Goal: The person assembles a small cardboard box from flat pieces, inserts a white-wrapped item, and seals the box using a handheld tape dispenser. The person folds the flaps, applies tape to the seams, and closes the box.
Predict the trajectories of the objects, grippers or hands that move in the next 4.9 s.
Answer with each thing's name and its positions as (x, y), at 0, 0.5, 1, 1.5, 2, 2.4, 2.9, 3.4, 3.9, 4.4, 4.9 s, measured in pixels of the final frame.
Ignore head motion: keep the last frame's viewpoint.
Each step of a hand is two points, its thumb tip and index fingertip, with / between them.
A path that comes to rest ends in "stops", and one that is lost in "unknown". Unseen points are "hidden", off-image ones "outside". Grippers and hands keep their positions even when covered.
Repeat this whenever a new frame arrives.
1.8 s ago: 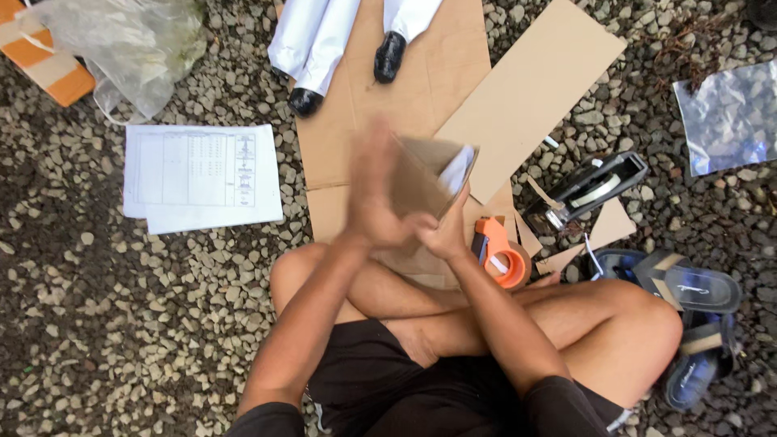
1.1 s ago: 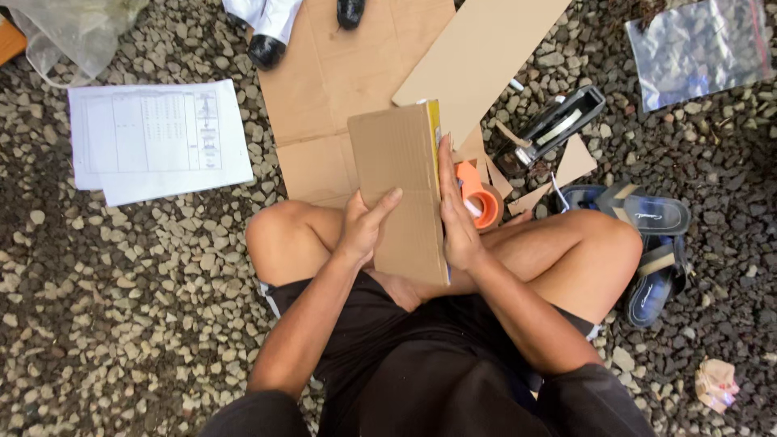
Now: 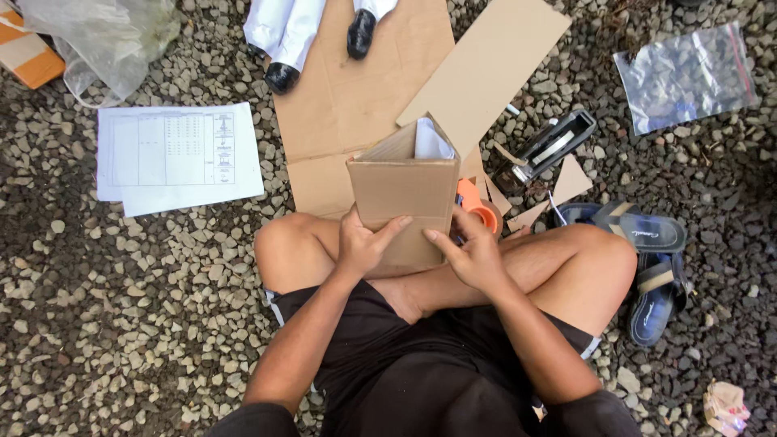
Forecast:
folded cardboard box with yellow and blue print: (404, 192) (420, 164) (370, 176) (367, 167) (369, 162) (398, 229) (408, 222) (407, 191) (396, 192) (374, 166) (361, 175)
left hand: (405, 219)/(397, 201) (397, 198)/(384, 168) (369, 187)/(364, 166) (368, 185)/(362, 166) (373, 181)/(367, 162) (391, 243)/(391, 222) (392, 262)/(414, 189) (390, 220)/(409, 157) (380, 223)/(400, 166) (365, 205)/(355, 139) (355, 213)/(347, 139)
right hand: (429, 231)/(433, 198) (421, 189)/(426, 178) (420, 177)/(441, 150) (390, 152)/(389, 139) (405, 214)/(431, 147) (425, 276)/(415, 206) (427, 258)/(397, 210) (434, 220)/(402, 178) (429, 223)/(389, 180) (445, 217)/(474, 205) (472, 249)/(480, 223)

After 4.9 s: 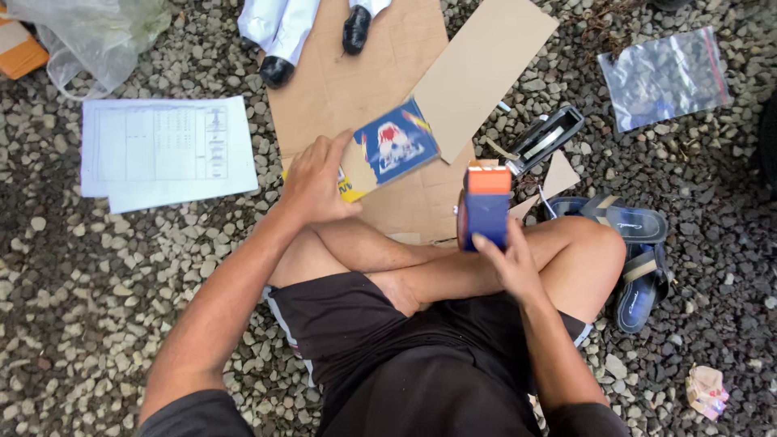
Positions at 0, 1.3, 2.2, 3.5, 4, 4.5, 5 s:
folded cardboard box with yellow and blue print: (364, 164) (383, 248) (356, 217) (366, 192) (332, 183) (318, 225) (303, 225)
orange and blue handheld tape dispenser: (486, 209) (557, 267) (443, 195) (443, 195) (443, 190) (441, 175) (392, 221)
left hand: (357, 202)/(351, 128) (352, 258)/(378, 208) (328, 253)/(363, 174) (398, 233)/(308, 164) (361, 228)/(303, 128) (331, 237)/(306, 180) (323, 243)/(327, 200)
right hand: (473, 237)/(479, 212) (555, 318)/(572, 265) (445, 189)/(468, 152) (360, 244)/(406, 176) (400, 193)/(440, 178) (425, 193)/(446, 190) (403, 262)/(398, 218)

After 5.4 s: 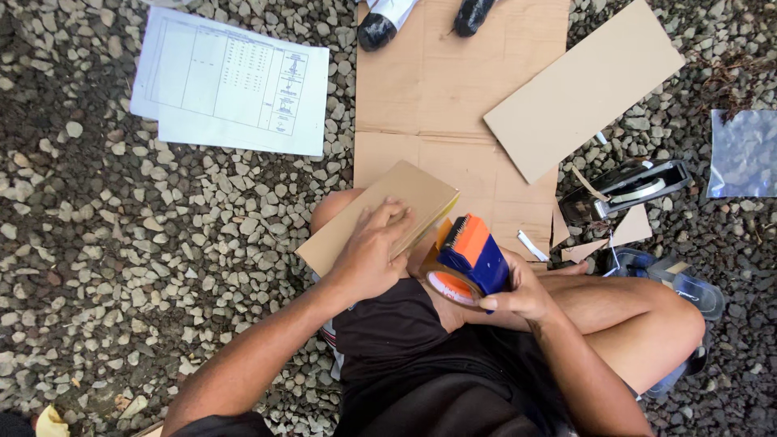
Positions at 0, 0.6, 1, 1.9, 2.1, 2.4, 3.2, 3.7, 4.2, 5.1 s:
folded cardboard box with yellow and blue print: (376, 221) (372, 219) (371, 219) (377, 223) (377, 223) (376, 224) (376, 213) (375, 246) (375, 246) (386, 250)
orange and blue handheld tape dispenser: (469, 261) (449, 245) (449, 242) (460, 263) (464, 272) (447, 268) (450, 257) (451, 270) (451, 265) (459, 278)
left hand: (403, 252)/(411, 211) (402, 253)/(415, 202) (403, 252)/(408, 206) (401, 249)/(414, 219) (402, 251)/(412, 224) (402, 252)/(415, 216) (403, 252)/(409, 208) (282, 247)/(242, 179) (300, 306)/(242, 268) (380, 270)/(409, 224)
right hand: (485, 302)/(465, 253) (450, 279)/(451, 254) (451, 278)/(455, 254) (462, 297)/(470, 277) (464, 307)/(467, 283) (447, 296)/(454, 274) (449, 283)/(449, 262) (451, 291)/(448, 274) (450, 286)/(447, 273) (449, 281)/(449, 271)

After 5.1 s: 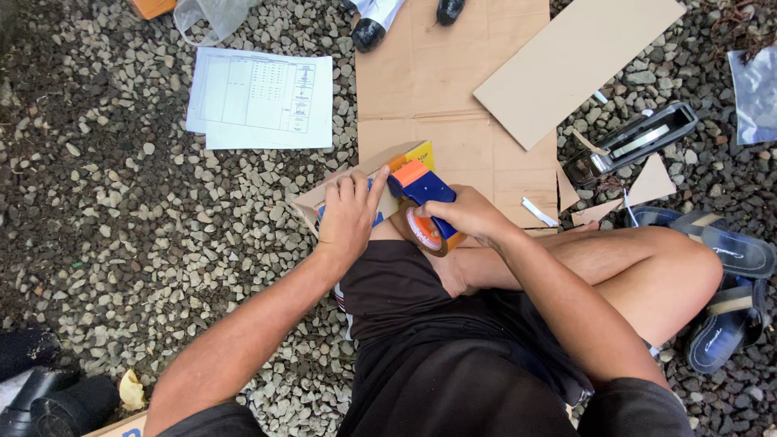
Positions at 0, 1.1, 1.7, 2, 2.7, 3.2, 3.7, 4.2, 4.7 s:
folded cardboard box with yellow and blue print: (367, 192) (335, 169) (335, 159) (339, 162) (346, 165) (345, 171) (331, 178) (327, 167) (327, 164)
orange and blue handheld tape dispenser: (425, 203) (383, 161) (387, 179) (408, 207) (412, 210) (381, 189) (353, 158) stops
left hand: (363, 211)/(379, 161) (348, 198)/(320, 137) (355, 198)/(304, 139) (351, 201)/(306, 141) (357, 203)/(314, 141) (345, 184)/(309, 137) (323, 172)/(326, 168) (341, 193)/(310, 135) (357, 207)/(304, 133)
right hand: (419, 210)/(427, 209) (348, 148)/(392, 132) (374, 185)/(403, 157) (397, 225)/(426, 196) (400, 225)/(434, 201) (378, 207)/(394, 176) (347, 176)/(373, 150) (353, 174)/(378, 148) (352, 174)/(380, 152)

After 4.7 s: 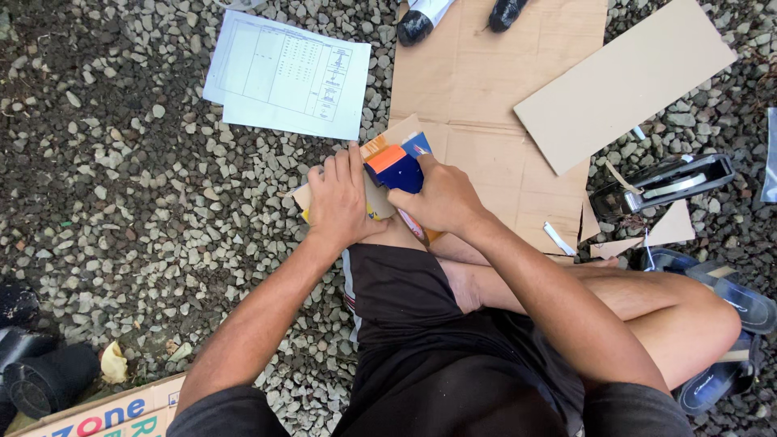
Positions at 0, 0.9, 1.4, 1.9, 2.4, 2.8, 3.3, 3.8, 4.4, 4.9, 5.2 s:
folded cardboard box with yellow and blue print: (364, 176) (372, 179) (370, 182) (375, 207) (377, 206) (366, 198) (362, 186) (379, 196) (388, 202) stops
orange and blue handheld tape dispenser: (398, 176) (430, 243) (439, 223) (439, 204) (430, 207) (411, 187) (400, 181) (425, 188) (432, 211) (469, 272) (459, 261)
left hand: (388, 224)/(348, 142) (390, 224)/(346, 142) (380, 212)/(342, 150) (385, 192)/(373, 173) (384, 201)/(383, 163) (370, 184)/(365, 150) (375, 228)/(340, 141) (400, 246)/(359, 147) (407, 255)/(370, 160) (405, 252)/(353, 163) (406, 255)/(360, 163)
right hand: (395, 196)/(423, 173) (429, 268)/(444, 231) (435, 233)/(450, 204) (426, 187)/(451, 187) (427, 213)/(447, 190) (399, 184)/(430, 172) (380, 175)/(417, 162) (402, 179)/(436, 174) (428, 233)/(460, 202) (468, 297)/(492, 261) (457, 284)/(482, 251)

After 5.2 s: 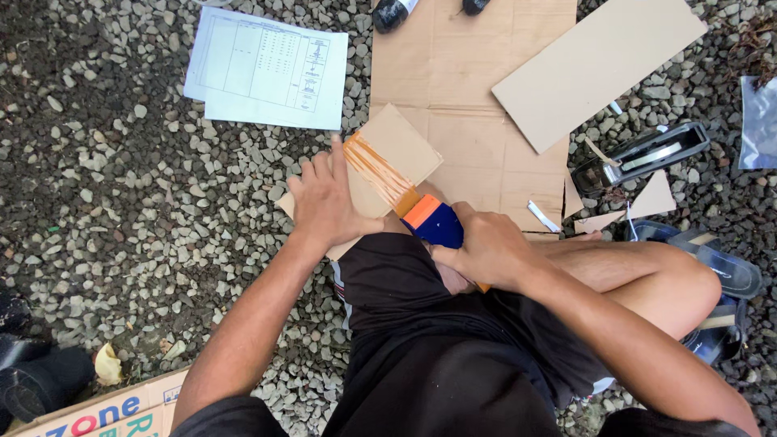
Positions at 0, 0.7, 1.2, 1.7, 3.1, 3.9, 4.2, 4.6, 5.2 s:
folded cardboard box with yellow and blue print: (362, 178) (362, 169) (353, 174) (356, 175) (452, 162) (490, 326) (479, 259) (483, 218) (504, 219)
orange and blue handheld tape dispenser: (435, 226) (433, 213) (452, 242) (517, 173) (527, 189) stops
left hand: (386, 228)/(335, 138) (407, 192)/(361, 127) (389, 187)/(346, 130) (384, 181)/(376, 128) (407, 161)/(448, 146) (420, 273)/(430, 235) (410, 227)/(432, 203) (429, 172)/(478, 168) (428, 180)/(461, 166)
right hand: (435, 251)/(460, 218) (428, 226)/(446, 199) (448, 239)/(453, 228) (482, 183)/(515, 146) (452, 232)/(538, 195) (542, 367)/(565, 327) (511, 331)/(553, 314) (567, 311)/(627, 251) (597, 286)/(605, 261)

